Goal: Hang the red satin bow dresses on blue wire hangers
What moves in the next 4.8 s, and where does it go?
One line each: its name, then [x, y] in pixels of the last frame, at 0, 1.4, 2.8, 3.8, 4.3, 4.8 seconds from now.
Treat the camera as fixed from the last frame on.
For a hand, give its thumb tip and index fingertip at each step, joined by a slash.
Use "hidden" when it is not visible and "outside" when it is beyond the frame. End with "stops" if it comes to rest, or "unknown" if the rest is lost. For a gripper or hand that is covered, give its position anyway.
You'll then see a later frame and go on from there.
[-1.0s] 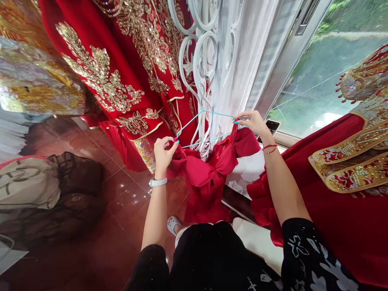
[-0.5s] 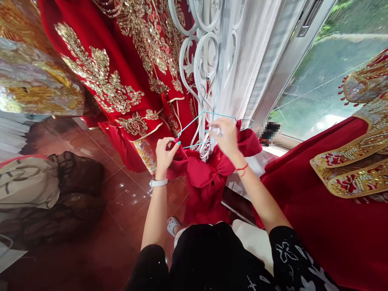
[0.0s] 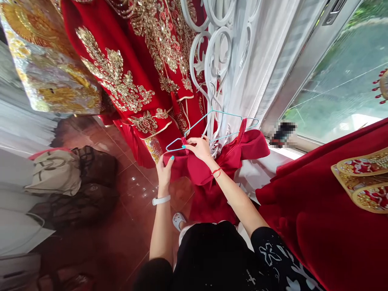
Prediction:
left hand: [174, 158]/[172, 154] [244, 140]/[243, 140] [209, 152]/[211, 149] [175, 136]/[175, 130] [163, 147]/[165, 138] [171, 157]/[174, 156]
right hand: [182, 143]/[184, 147] [272, 137]/[271, 138] [290, 136]/[289, 131] [249, 129]/[244, 124] [264, 139]/[259, 141] [263, 144]/[262, 151]

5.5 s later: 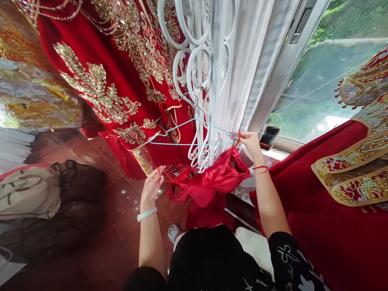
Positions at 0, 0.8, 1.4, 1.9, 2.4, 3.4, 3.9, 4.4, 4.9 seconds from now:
blue wire hanger: [194, 132] [201, 139] [204, 135] [201, 136] [198, 136] [205, 136] stops
left hand: [163, 173]/[162, 168] [153, 152]/[153, 151] [174, 159]/[170, 143] [176, 189]/[175, 188] [161, 172]/[158, 171] [177, 158]/[173, 151] [178, 151]/[177, 150] [178, 147]/[177, 148] [180, 148]/[180, 149]
right hand: [231, 138]/[232, 135] [230, 133]/[233, 137] [193, 150]/[188, 140] [176, 156]/[177, 155] [174, 155]/[172, 156] [183, 157]/[180, 157] [236, 164]/[237, 158] [259, 146]/[260, 146] [243, 130]/[244, 130]

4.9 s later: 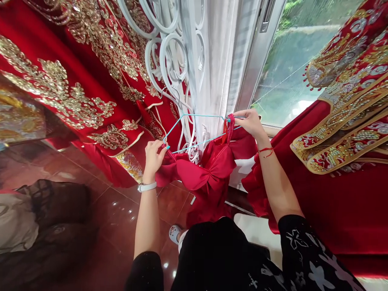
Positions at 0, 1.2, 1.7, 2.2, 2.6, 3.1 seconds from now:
red satin bow dress: [205, 178] [201, 179] [198, 182] [199, 179] [197, 180] [205, 176]
left hand: [168, 147]/[168, 148] [159, 161]/[151, 151] [145, 163]/[144, 160] [166, 148]/[165, 144] [185, 146]/[186, 138] [218, 140]/[218, 139]
right hand: [228, 121]/[228, 120] [204, 133]/[196, 127] [156, 153]/[157, 154] [169, 154]/[160, 154] [230, 138]/[229, 131] [242, 133]/[241, 133]

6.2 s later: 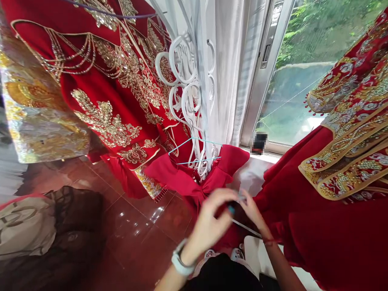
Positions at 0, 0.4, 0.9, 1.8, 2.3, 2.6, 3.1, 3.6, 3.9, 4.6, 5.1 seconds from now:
red satin bow dress: [201, 190] [201, 195] [203, 197] [204, 195] [204, 199] [205, 201] [211, 209] [210, 206] [206, 211] [201, 207] [207, 205]
blue wire hanger: [194, 151] [195, 150] [193, 151] [192, 153] [187, 155] [187, 155] [187, 155] [177, 154] [179, 154] [193, 154] [195, 154]
left hand: [225, 203]/[229, 195] [169, 160]/[164, 153] [169, 162]/[163, 153] [157, 158]/[158, 155] [159, 172]/[163, 166] [166, 177]/[168, 174] [169, 190]/[169, 189] [170, 200]/[173, 202] [168, 200]/[170, 205] [156, 171]/[156, 167] [174, 163]/[177, 162]
right hand: [239, 202]/[236, 191] [223, 150]/[223, 143] [226, 150]/[225, 146] [228, 148]/[228, 145] [238, 156]/[230, 156] [241, 163]/[242, 167] [239, 164]/[238, 158] [217, 164]/[218, 162] [216, 162]/[218, 163] [231, 147]/[230, 147] [230, 149]/[230, 144]

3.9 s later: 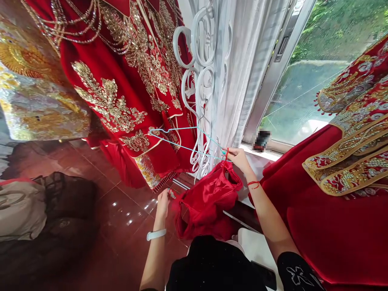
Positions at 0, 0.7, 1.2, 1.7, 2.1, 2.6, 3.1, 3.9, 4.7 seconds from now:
red satin bow dress: [207, 202] [203, 199] [209, 196] [210, 195] [208, 198] [207, 197] [207, 196] [208, 189] [224, 185]
blue wire hanger: [193, 140] [206, 141] [208, 141] [202, 140] [203, 142] [205, 143] [205, 143] [206, 141] [213, 143]
left hand: [170, 189]/[171, 194] [159, 159]/[158, 155] [178, 152]/[181, 152] [185, 187]/[187, 184] [179, 192]/[175, 190] [166, 168]/[160, 164] [181, 153]/[177, 149] [182, 150]/[180, 154] [184, 148]/[182, 154]
right hand: [222, 154]/[223, 156] [238, 140]/[236, 140] [236, 142]/[236, 137] [182, 157]/[178, 157] [183, 159]/[181, 160] [185, 161]/[182, 163] [186, 162]/[181, 163] [240, 176]/[240, 172] [258, 143]/[256, 140]

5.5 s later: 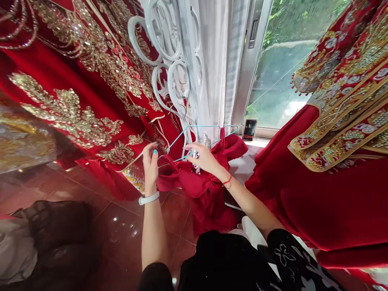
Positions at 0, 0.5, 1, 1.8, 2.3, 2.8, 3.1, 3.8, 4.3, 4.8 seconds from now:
red satin bow dress: [207, 186] [202, 186] [201, 187] [204, 184] [212, 180] [209, 182] [211, 186] [200, 190] stops
left hand: [155, 153]/[155, 147] [157, 176]/[156, 174] [152, 172]/[153, 167] [185, 156]/[188, 149] [220, 146]/[220, 142] [218, 145]/[222, 140] [219, 152]/[219, 147] [163, 164]/[159, 158] [160, 157]/[158, 149] [152, 157]/[152, 150]
right hand: [189, 155]/[183, 148] [165, 159]/[166, 161] [167, 161]/[167, 163] [232, 142]/[231, 135] [243, 134]/[243, 136] [224, 132]/[223, 135] [226, 138]/[223, 136] [225, 143]/[227, 134] [221, 136]/[219, 132] unknown

